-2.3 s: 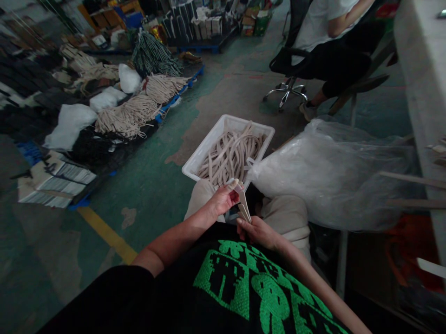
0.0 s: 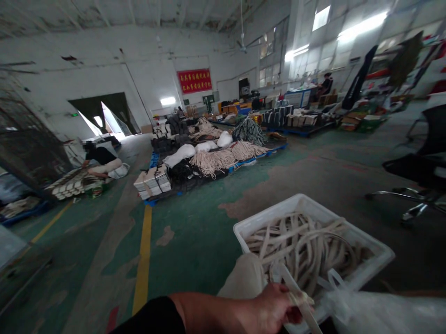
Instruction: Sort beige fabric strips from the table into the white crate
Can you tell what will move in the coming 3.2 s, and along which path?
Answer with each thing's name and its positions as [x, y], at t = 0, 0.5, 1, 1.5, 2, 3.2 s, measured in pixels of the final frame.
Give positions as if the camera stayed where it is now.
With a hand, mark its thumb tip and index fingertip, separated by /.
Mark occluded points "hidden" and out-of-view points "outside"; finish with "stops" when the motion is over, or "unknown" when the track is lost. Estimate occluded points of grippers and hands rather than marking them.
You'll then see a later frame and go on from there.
beige fabric strip: [298, 297] [308, 306] [324, 327] [320, 326] outside outside
left hand: [319, 309]/[313, 311] [334, 330]/[327, 332] [326, 312]/[324, 318] [320, 305]/[330, 319] [283, 244]/[283, 241] outside

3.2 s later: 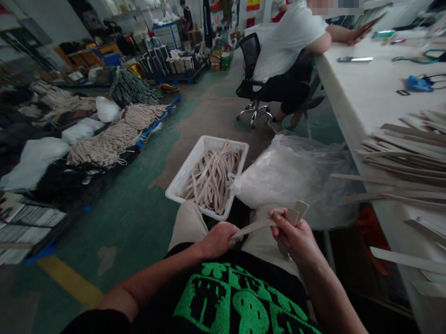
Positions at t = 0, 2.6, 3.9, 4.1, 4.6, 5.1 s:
beige fabric strip: hidden [231, 178] [236, 208] [240, 211] [229, 213] [236, 215]
small flat metal tool: [295, 215] [296, 231] hidden hidden [255, 239] [248, 208]
left hand: [239, 238]/[241, 241] [227, 176]/[228, 179] [224, 210]/[234, 235] [230, 210]/[247, 231] [218, 187]/[226, 193] [239, 202]/[240, 208]
right hand: [272, 212]/[268, 213] [285, 220]/[282, 227] [248, 220]/[238, 219] [248, 225]/[238, 226] [246, 234]/[238, 231] [237, 216]/[236, 211]

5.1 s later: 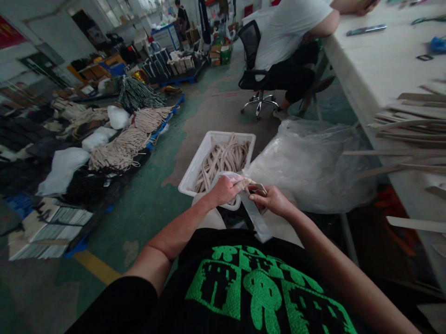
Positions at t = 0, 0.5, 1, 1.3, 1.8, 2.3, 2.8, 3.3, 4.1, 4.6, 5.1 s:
beige fabric strip: [247, 197] [251, 202] [249, 203] [234, 195] [236, 195] [230, 188] [230, 193] [224, 185] [230, 182] [228, 185] [234, 190]
small flat metal tool: [258, 189] [263, 181] [255, 177] [259, 188] [244, 204] [258, 214] [248, 205] [262, 199] [253, 193] [260, 199] [262, 203]
left hand: [249, 182]/[251, 190] [256, 207]/[256, 207] [260, 221]/[256, 226] [239, 196]/[239, 197] [238, 192]/[238, 193] [223, 183]/[223, 186] [227, 188]/[228, 192] [225, 185]/[229, 187] [226, 182]/[234, 184] [226, 182]/[230, 183] [233, 186]/[236, 188]
right hand: [248, 197]/[247, 194] [248, 184]/[255, 192] [243, 180]/[247, 185] [242, 196]/[245, 200] [235, 211]/[236, 215] [250, 212]/[250, 222] [243, 206]/[248, 218] [245, 198]/[251, 211] [245, 194]/[251, 206] [246, 197]/[250, 208] [250, 201]/[254, 213]

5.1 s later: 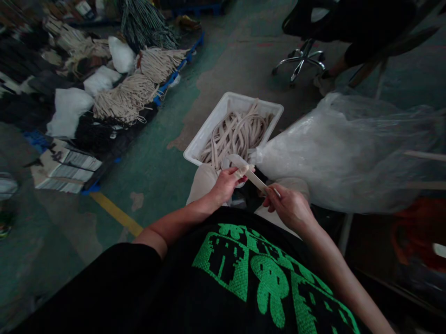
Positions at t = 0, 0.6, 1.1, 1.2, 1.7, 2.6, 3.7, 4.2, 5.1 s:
beige fabric strip: [247, 172] [256, 198] [251, 215] [251, 217] [262, 176] [246, 175] hidden hidden hidden
small flat metal tool: [276, 193] [262, 190] [267, 187] [268, 186] [273, 183] [264, 199] [290, 200] [294, 201] [295, 200]
left hand: [247, 167]/[249, 170] [253, 189]/[259, 203] [227, 151]/[231, 152] [230, 147]/[232, 147] [264, 172]/[273, 169] [246, 145]/[247, 148] [225, 162]/[228, 159] unknown
right hand: [263, 188]/[263, 201] [254, 189]/[245, 185] [336, 232]/[313, 246] [315, 202]/[295, 211] [264, 180]/[254, 185] [259, 194]/[251, 195] [284, 194]/[277, 195] [289, 193]/[281, 195] [289, 192]/[280, 193]

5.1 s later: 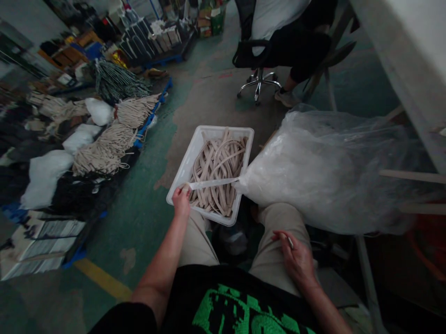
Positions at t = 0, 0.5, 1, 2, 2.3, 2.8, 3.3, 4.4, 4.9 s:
beige fabric strip: [211, 183] [228, 236] [229, 261] [232, 254] [237, 261] [233, 247] [233, 244] [221, 242] [216, 244]
small flat metal tool: [290, 242] [270, 243] [244, 244] hidden hidden hidden hidden hidden hidden
left hand: [189, 184]/[188, 185] [228, 266]/[234, 264] [225, 272]/[229, 267] [235, 259]/[240, 250] [244, 267]/[246, 258] [227, 246]/[230, 240] [229, 245]/[233, 242] [213, 238]/[219, 234] [216, 261]/[231, 243]
right hand: [281, 234]/[273, 233] [231, 238]/[228, 255] [223, 248]/[226, 247] [220, 290]/[227, 280] [220, 288]/[226, 272] [247, 269]/[250, 277] [242, 260]/[249, 273] [241, 268]/[241, 231] [245, 266]/[244, 232]

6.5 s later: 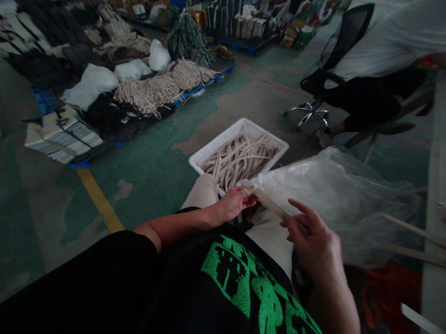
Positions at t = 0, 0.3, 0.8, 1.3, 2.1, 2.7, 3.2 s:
beige fabric strip: [263, 198] [265, 202] [256, 202] [254, 236] [272, 228] [249, 232] [238, 169]
small flat metal tool: hidden hidden hidden hidden [298, 195] [328, 229] hidden
left hand: [258, 191]/[259, 194] [266, 200]/[268, 206] [261, 201]/[269, 211] [229, 158]/[232, 163] [288, 214]/[287, 222] [247, 212]/[245, 215] [238, 140]/[238, 138]
right hand: [281, 212]/[284, 200] [270, 213]/[272, 202] [269, 209]/[262, 205] [334, 261]/[319, 263] [294, 196]/[276, 195] [318, 224]/[308, 219] [263, 206]/[260, 197]

